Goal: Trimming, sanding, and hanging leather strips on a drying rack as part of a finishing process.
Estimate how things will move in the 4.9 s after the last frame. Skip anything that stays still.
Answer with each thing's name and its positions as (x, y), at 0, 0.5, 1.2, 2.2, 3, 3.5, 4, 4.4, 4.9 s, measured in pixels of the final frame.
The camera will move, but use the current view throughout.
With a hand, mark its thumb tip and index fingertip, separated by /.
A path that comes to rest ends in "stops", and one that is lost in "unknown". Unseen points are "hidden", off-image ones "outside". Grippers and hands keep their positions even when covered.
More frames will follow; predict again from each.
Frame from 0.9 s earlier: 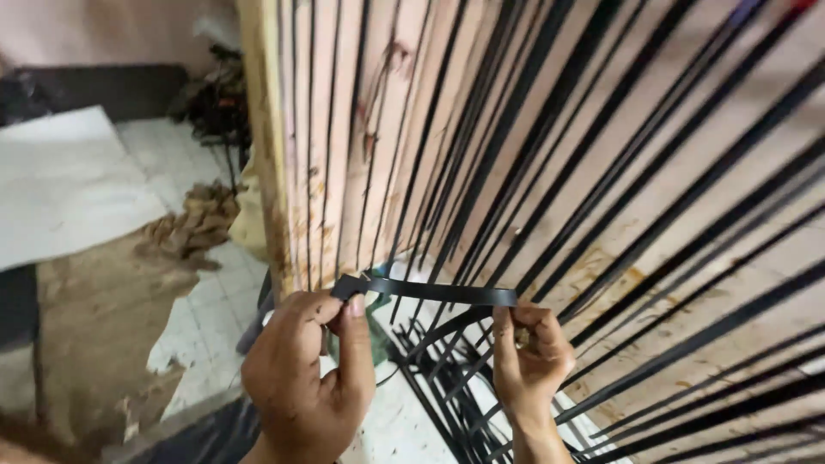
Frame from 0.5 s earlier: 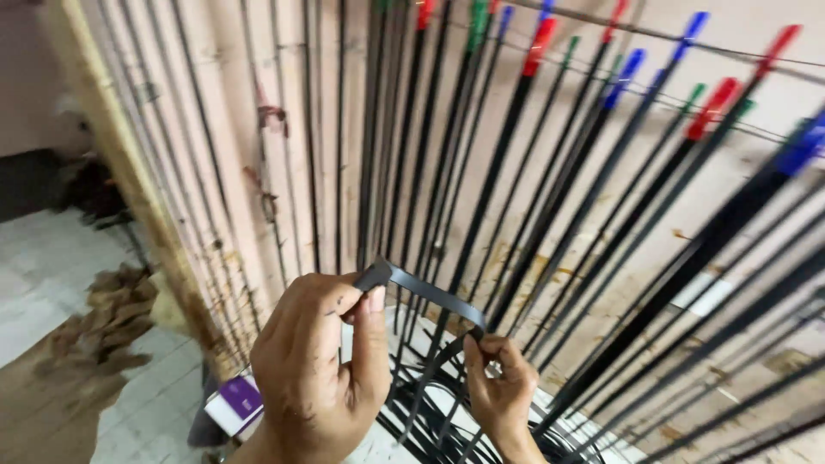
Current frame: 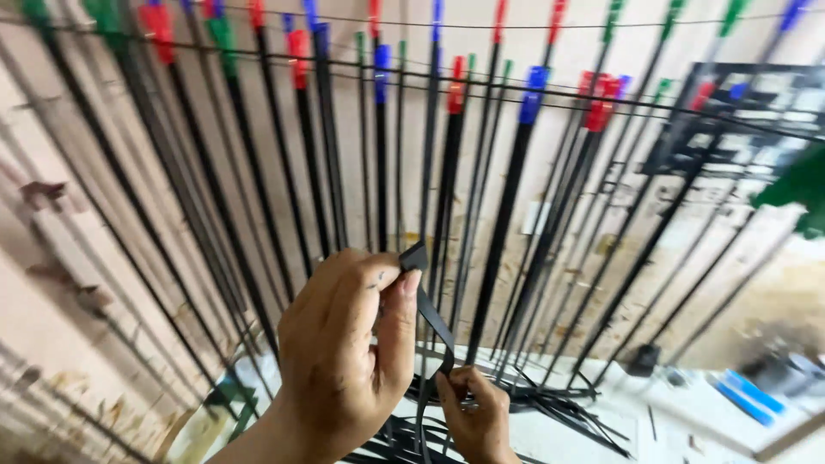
black leather strip: (438, 326) (541, 334) (602, 326) (565, 337) (548, 328) (546, 326) (498, 333) (410, 351) (293, 333)
green plastic clothespin: hidden (792, 181) (792, 181) (732, 143) (645, 126) (638, 123) (562, 120) (436, 114) (275, 83)
left hand: (405, 282)/(402, 286) (586, 253)/(586, 248) (616, 227)/(620, 229) (616, 219)/(609, 221) (586, 201)/(581, 206) (590, 197)/(583, 194) (495, 281)/(490, 202) (411, 298)/(410, 233) (287, 297)/(298, 243)
right hand: (440, 378)/(450, 391) (488, 407)/(502, 423) (701, 283)/(815, 294) (753, 70)/(738, 39) (660, 87)/(642, 55) (653, 91)/(635, 77) (569, 81)/(565, 36) (421, 70)/(421, 22) (226, 12)/(269, 41)

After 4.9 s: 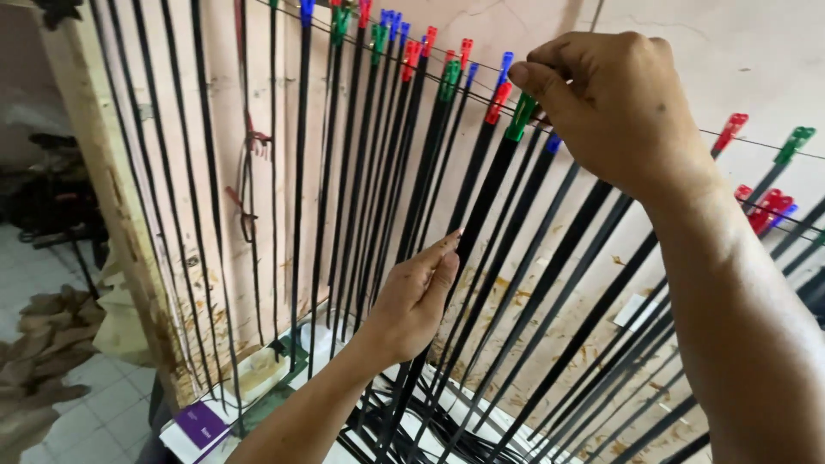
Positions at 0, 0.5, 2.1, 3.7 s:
black leather strip: (449, 286) (364, 254) (262, 195) (232, 201)
green plastic clothespin: (521, 116) (411, 73) outside outside
left hand: (454, 259)/(459, 230) (360, 237)/(370, 219) (244, 230)/(261, 211) (249, 223)/(239, 198)
right hand: (516, 68)/(528, 90) (392, 17)/(451, 67) outside outside

